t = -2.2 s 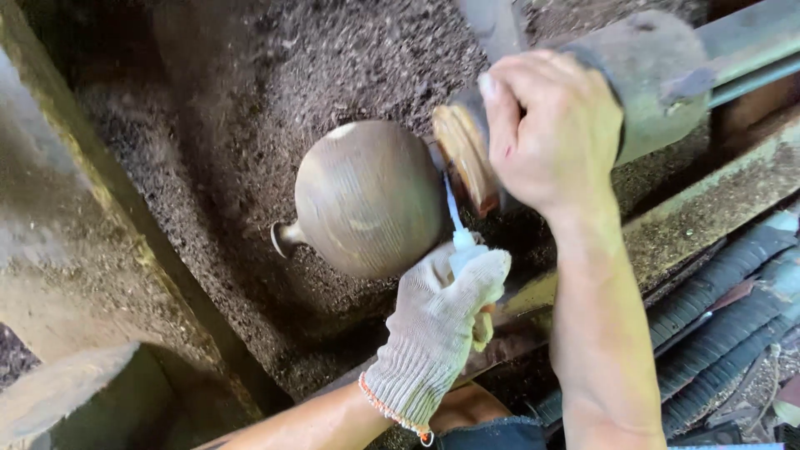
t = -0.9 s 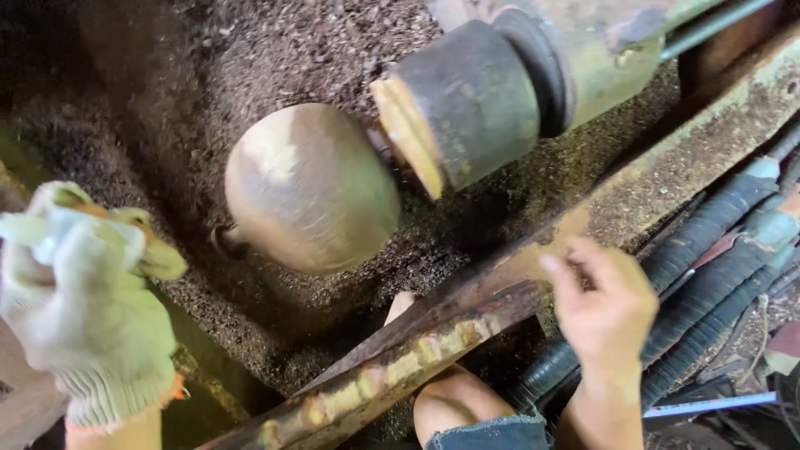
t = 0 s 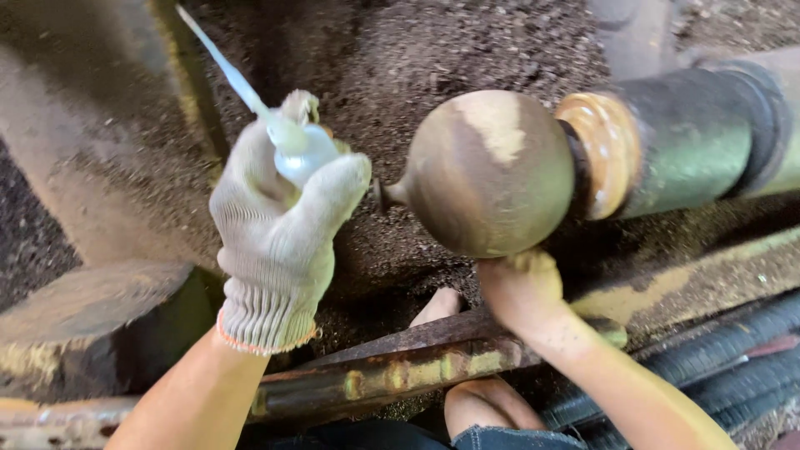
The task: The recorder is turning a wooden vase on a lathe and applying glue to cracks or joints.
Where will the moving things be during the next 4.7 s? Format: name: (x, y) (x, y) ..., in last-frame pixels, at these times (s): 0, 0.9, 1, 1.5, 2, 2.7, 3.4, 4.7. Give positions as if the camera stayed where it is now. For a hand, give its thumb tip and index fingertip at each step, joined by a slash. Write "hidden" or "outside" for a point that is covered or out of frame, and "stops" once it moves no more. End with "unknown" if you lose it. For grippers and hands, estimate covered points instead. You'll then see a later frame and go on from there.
small plastic glue bottle with long nozzle: (301, 153) (355, 162) (341, 161) (362, 170) (372, 172) (375, 168) (389, 178) (492, 308)
left hand: (351, 163)/(317, 106) (408, 171)/(378, 117) (395, 174)/(368, 119) (409, 178)/(382, 144) (416, 184)/(389, 146) (421, 185)/(394, 151) (434, 193)/(397, 141) (537, 350)/(506, 261)
right hand: (500, 245)/(504, 264) (366, 306)/(360, 307) (391, 303)/(390, 298) (541, 225)/(549, 190) (465, 250)/(487, 185) (547, 299)/(633, 211) (560, 324)/(661, 259) (623, 310)/(744, 273)

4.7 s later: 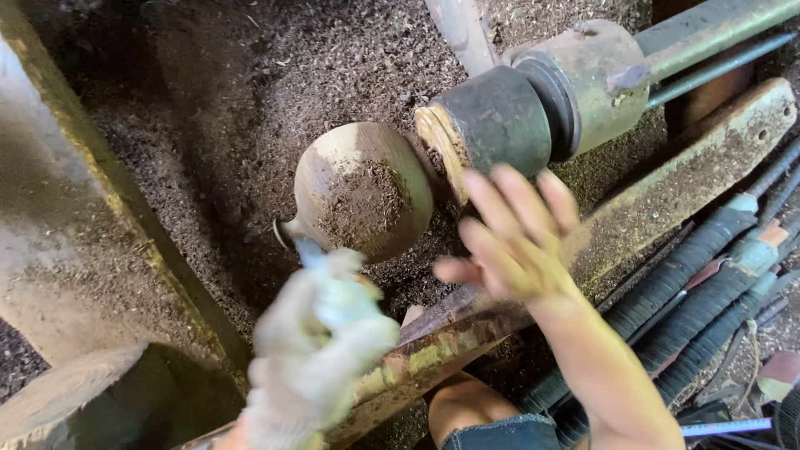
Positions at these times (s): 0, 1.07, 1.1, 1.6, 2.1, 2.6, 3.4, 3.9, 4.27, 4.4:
small plastic glue bottle with long nozzle: (340, 297) (511, 234) (509, 233) (525, 239) (371, 312) (146, 287) (222, 277) (227, 276) (238, 275) (243, 278)
left hand: (377, 319)/(352, 257) (432, 341)/(406, 297) (432, 341)/(408, 298) (432, 341)/(410, 298) (404, 338)/(383, 271) (131, 278)/(138, 235) (237, 274)/(210, 221) (252, 274)/(224, 221) (266, 279)/(231, 220) (272, 281)/(237, 221)
right hand: (442, 266)/(470, 207) (491, 244)/(527, 206) (490, 243)/(525, 205) (501, 248)/(536, 215) (381, 337)/(396, 305) (303, 300)/(297, 226) (412, 268)/(436, 215) (416, 279)/(446, 198) (400, 238)/(412, 122) (380, 239)/(384, 124)

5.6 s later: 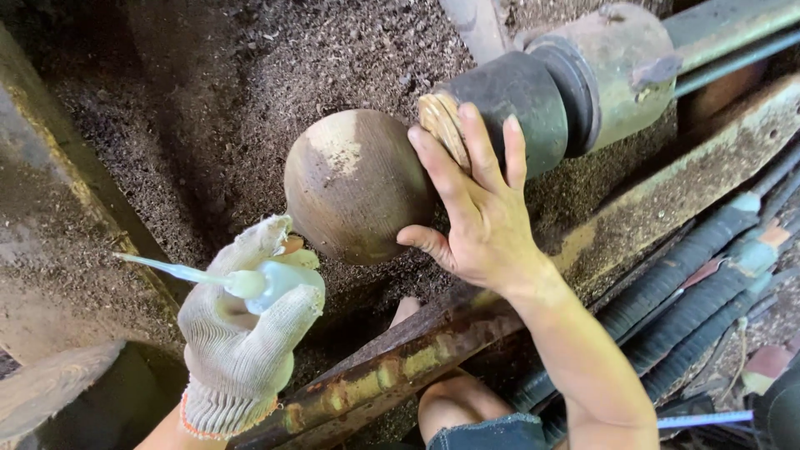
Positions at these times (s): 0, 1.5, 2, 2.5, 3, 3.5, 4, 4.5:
small plastic glue bottle with long nozzle: (275, 286) (483, 240) (528, 257) (508, 265) (500, 254) (506, 262) (532, 259) (513, 233)
round wooden vase: (359, 186) (359, 186) (345, 180) (369, 169) (361, 174) (355, 181) (372, 189) (369, 188)
dark cylindrical lathe chuck with wooden block: (506, 115) (506, 115) (481, 105) (502, 107) (490, 111) (485, 112) (478, 124) (480, 126)
left hand: (306, 297)/(275, 231) (447, 340)/(419, 298) (349, 132)/(308, 94) (414, 220)/(349, 119) (406, 240)/(343, 126) (414, 256)/(372, 154) (418, 242)/(331, 112) (406, 265)/(342, 146)
right hand: (398, 240)/(424, 144) (465, 252)/(509, 229) (515, 274)/(560, 252) (495, 279)/(534, 252) (483, 265)/(523, 239) (492, 274)/(530, 248) (530, 279)/(541, 239) (505, 250)/(519, 206)

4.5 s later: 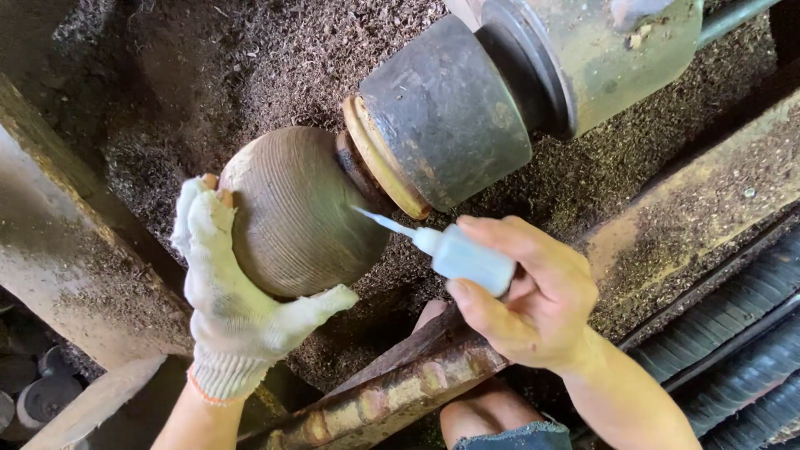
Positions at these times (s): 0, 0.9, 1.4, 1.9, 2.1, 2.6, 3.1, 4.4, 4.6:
small plastic glue bottle with long nozzle: (470, 260) (440, 255) (447, 273) (456, 296) (460, 300) (459, 302) (465, 309) (460, 288) (378, 317)
left hand: (355, 294)/(219, 186) (351, 297)/(211, 200) (353, 295)/(214, 196) (353, 296)/(215, 194) (352, 295)/(208, 200) (352, 294)/(211, 196) (352, 294)/(210, 196) (324, 298)/(200, 198) (268, 335)/(217, 275)
right hand: (463, 281)/(475, 226) (430, 270)/(448, 214) (438, 291)/(452, 234) (444, 305)/(459, 250) (449, 311)/(465, 256) (448, 314)/(466, 260) (458, 322)/(473, 269) (426, 296)/(452, 249) (320, 324)/(341, 285)

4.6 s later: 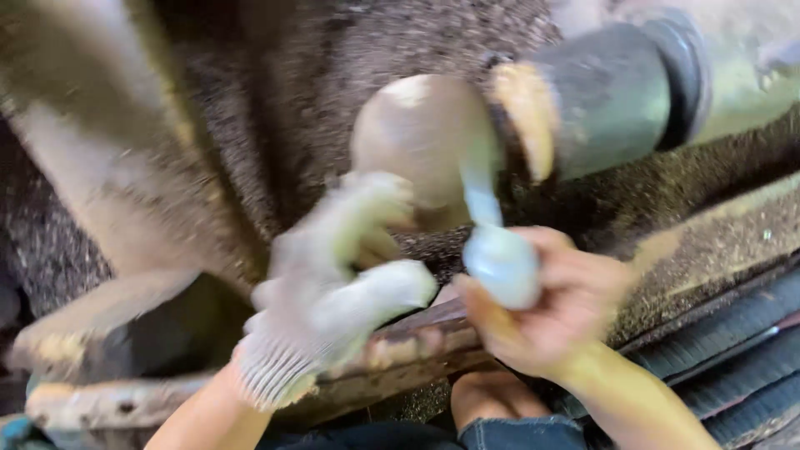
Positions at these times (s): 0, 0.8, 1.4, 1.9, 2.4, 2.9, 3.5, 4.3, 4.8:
small plastic glue bottle with long nozzle: (502, 264) (87, 200) (59, 187) (115, 185) (137, 200) (113, 193) (279, 282) (614, 203) (622, 201)
left hand: (411, 260)/(381, 194) (98, 192)/(77, 188) (90, 187)/(77, 163) (142, 191)/(122, 154) (159, 209)/(139, 168) (139, 190)/(114, 155) (311, 297)/(304, 233) (581, 379)/(545, 319) (580, 374)/(554, 322)
right hand: (435, 265)/(471, 230) (286, 217)/(286, 201) (339, 270)/(335, 259) (379, 175)/(403, 139) (297, 200)/(328, 144) (364, 324)/(400, 249) (460, 357)/(518, 274) (586, 211)/(628, 169) (594, 214)/(633, 170)

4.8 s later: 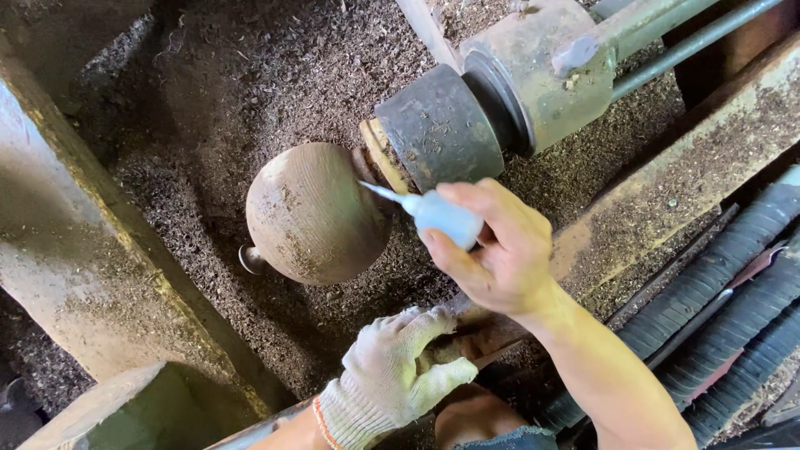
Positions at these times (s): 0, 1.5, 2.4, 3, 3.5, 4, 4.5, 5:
small plastic glue bottle with long nozzle: (446, 219) (431, 212) (444, 265) (460, 285) (197, 327) (189, 310) (197, 296) (193, 302)
round wooden vase: (318, 212) (318, 212) (318, 212) (318, 212) (318, 212) (318, 212) (394, 181) (410, 174)
dark cylindrical lathe chuck with wooden block: (435, 132) (435, 132) (435, 132) (435, 132) (435, 132) (435, 132) (432, 127) (444, 116)
left hand: (471, 372)/(451, 329) (469, 371)/(450, 332) (465, 366)/(454, 329) (437, 384)/(420, 326) (205, 337)/(219, 316) (207, 315)/(179, 277) (218, 300)/(191, 281) (206, 312)/(189, 287)
right hand: (429, 233)/(446, 193) (413, 222)/(432, 188) (426, 268)/(438, 228) (438, 295)/(453, 261) (261, 344)/(255, 295) (346, 345)/(350, 336) (397, 112)/(398, 86) (380, 104)/(392, 83)

